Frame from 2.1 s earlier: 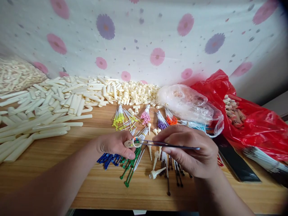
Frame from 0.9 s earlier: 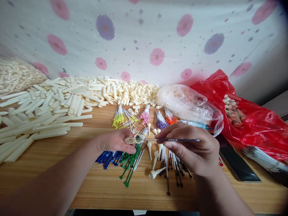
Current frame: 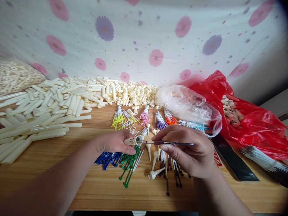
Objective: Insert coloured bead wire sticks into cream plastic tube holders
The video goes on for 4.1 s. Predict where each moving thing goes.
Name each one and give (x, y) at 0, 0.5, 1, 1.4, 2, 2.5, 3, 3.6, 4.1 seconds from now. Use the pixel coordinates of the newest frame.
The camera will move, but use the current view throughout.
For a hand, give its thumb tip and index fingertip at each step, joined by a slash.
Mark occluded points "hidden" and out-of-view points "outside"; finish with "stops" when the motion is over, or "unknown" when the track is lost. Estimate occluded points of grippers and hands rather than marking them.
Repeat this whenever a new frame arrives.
cream slotted tube holder: (134, 141) (134, 141) (133, 128) (131, 125) (132, 124) (136, 126) (130, 124) (134, 131) (137, 133)
metal tweezers: (166, 143) (164, 141) (153, 163) (141, 176) (151, 169) stops
brown-tipped stick: hidden hidden hidden hidden hidden hidden (142, 132) (174, 130) (159, 140)
left hand: (136, 154)/(125, 151) (135, 154)/(125, 151) (138, 136)/(129, 138) (138, 134)/(132, 137) (137, 133)/(132, 137) (145, 140)/(139, 144) (142, 135)/(137, 139) (140, 133)/(141, 130) (143, 136)/(144, 134)
right hand: (161, 149)/(163, 149) (161, 149)/(162, 148) (154, 154)/(152, 158) (138, 179)/(143, 181) (147, 147)/(149, 149) (144, 139)/(141, 139) (145, 132)/(145, 131) (198, 140)/(199, 137) (167, 149)/(164, 147)

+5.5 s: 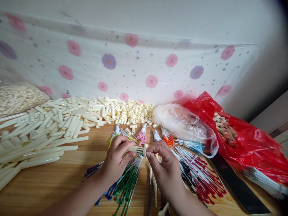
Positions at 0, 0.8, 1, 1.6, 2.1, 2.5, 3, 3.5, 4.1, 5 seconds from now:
cream slotted tube holder: (137, 150) (133, 145) (131, 144) (135, 142) (138, 145) (128, 150) (129, 149) (116, 146) (128, 154) (131, 155)
black-tipped stick: hidden hidden hidden hidden (181, 195) (195, 194) (149, 165) (140, 155) (158, 164) (146, 162)
left hand: (134, 152)/(136, 146) (129, 147)/(131, 143) (128, 145)/(130, 142) (131, 147)/(133, 142) (134, 148)/(135, 145) (141, 159)/(138, 156) (152, 162)/(149, 162) (141, 154)/(140, 152) (137, 150)/(136, 153) (136, 150)/(137, 152)
right hand: (148, 153)/(146, 157) (165, 141)/(160, 136) (175, 152)/(173, 154) (197, 207)/(192, 206) (186, 203)/(187, 209) (199, 203)/(198, 206) (164, 180)/(160, 178) (152, 158)/(152, 157) (176, 175)/(172, 178) (156, 174)/(150, 175)

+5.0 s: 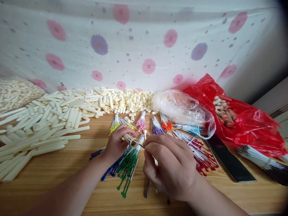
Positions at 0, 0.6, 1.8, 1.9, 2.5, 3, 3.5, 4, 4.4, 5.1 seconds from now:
cream slotted tube holder: (130, 140) (133, 135) (131, 127) (131, 126) (158, 122) (157, 130) (159, 136) (160, 139) (142, 140) (138, 132)
red-tipped stick: hidden hidden hidden hidden hidden hidden hidden (207, 143) (157, 133) (154, 132)
left hand: (134, 135)/(135, 137) (131, 137)/(135, 127) unknown
right hand: (150, 154)/(143, 155) (143, 138)/(140, 138) (202, 148)/(199, 148) (204, 154)/(200, 155) (198, 137)/(196, 140) (199, 151)/(199, 154) (202, 153)/(204, 158) (216, 150)/(218, 157) (161, 135)/(163, 139) (161, 140)/(160, 140)

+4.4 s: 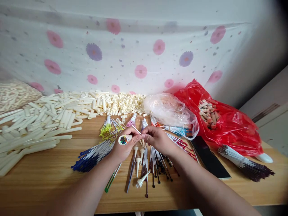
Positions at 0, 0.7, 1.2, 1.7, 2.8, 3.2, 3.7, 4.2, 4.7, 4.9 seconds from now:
cream slotted tube holder: (125, 139) (121, 132) (117, 129) (121, 129) (132, 139) (136, 140) (138, 141) (140, 136) stops
red-tipped stick: (139, 133) (137, 133) (132, 130) (135, 131) (160, 129) (162, 152) (151, 147) hidden hidden hidden
left hand: (141, 136)/(140, 137) (138, 131)/(138, 132) (135, 128)/(133, 130) (136, 130)/(136, 135) (141, 134)/(142, 134) (143, 135)/(143, 137) (143, 136)/(143, 138) (145, 137)/(143, 130) (139, 134)/(140, 132) (138, 134)/(139, 130)
right hand: (140, 135)/(144, 138) (144, 140)/(143, 140) (145, 142)/(139, 141) (144, 142)/(141, 140) (171, 134)/(170, 133) (174, 163)/(167, 165) (157, 154)/(152, 154) (152, 139)/(148, 138) (151, 137)/(147, 138) (149, 136)/(146, 137)

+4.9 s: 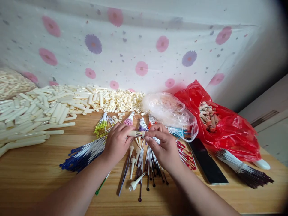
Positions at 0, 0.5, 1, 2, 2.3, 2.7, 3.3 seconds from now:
cream slotted tube holder: (137, 134) (133, 132) (132, 129) (132, 129) (132, 128) (125, 128) (112, 130)
light blue-tipped stick: hidden hidden hidden (168, 121) (161, 121) (164, 130) hidden
clear plastic bag: (170, 112) (170, 112) (168, 106) (168, 106) (169, 106) stops
left hand: (134, 133)/(136, 130) (136, 134)/(135, 135) (137, 132)/(133, 135) (137, 132)/(135, 131) (136, 131)/(135, 132) (132, 129)/(131, 132) (126, 128)/(126, 135)
right hand: (147, 136)/(143, 138) (163, 125)/(159, 124) (175, 124)/(171, 119) (169, 125)/(167, 122) (162, 123)/(163, 121) (160, 131)/(155, 128) (165, 103)/(160, 103)

